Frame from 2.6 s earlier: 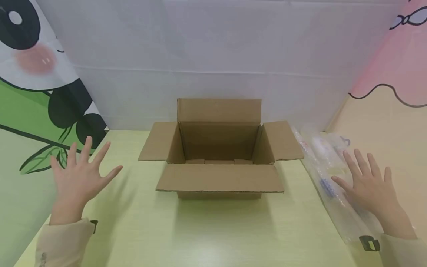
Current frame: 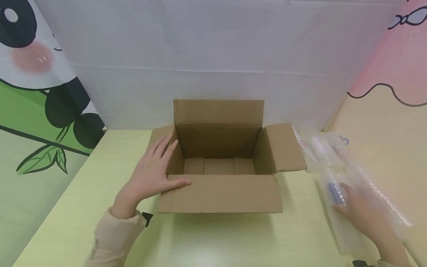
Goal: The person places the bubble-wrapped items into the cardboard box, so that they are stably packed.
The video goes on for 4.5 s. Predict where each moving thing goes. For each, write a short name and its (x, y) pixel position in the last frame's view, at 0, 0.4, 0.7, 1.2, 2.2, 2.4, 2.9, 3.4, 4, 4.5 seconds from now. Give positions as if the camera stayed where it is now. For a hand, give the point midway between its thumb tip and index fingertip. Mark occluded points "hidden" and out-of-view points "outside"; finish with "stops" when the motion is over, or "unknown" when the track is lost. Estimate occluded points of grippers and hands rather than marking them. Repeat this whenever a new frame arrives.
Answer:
bubble-wrapped blue item: (342, 208) (351, 193) (362, 172) (296, 128) (222, 146) (221, 146) (218, 154) (219, 160) stops
right hand: (329, 195) (339, 178) (347, 149) (274, 123) (203, 147) (202, 150) (200, 154) (201, 156) (204, 152) (214, 124)

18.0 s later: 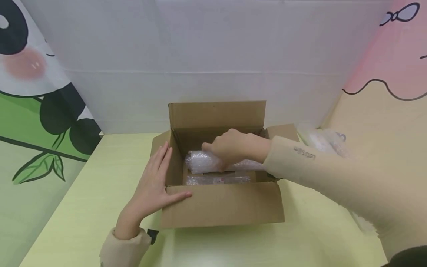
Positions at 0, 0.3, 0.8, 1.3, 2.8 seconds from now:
bubble-wrapped pinkish item: (225, 162) (220, 166) (217, 168) (217, 167) (214, 170)
right hand: (207, 159) (203, 166) stops

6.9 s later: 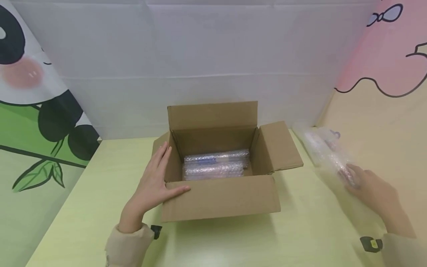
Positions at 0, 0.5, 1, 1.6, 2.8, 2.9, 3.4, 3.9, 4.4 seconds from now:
bubble-wrapped red patterned item: (348, 177) (349, 150) (322, 133) (263, 130) (214, 147) (214, 149) (214, 154) stops
right hand: (336, 173) (337, 148) (313, 133) (257, 134) (202, 147) (201, 149) (199, 152) (202, 156) (203, 157)

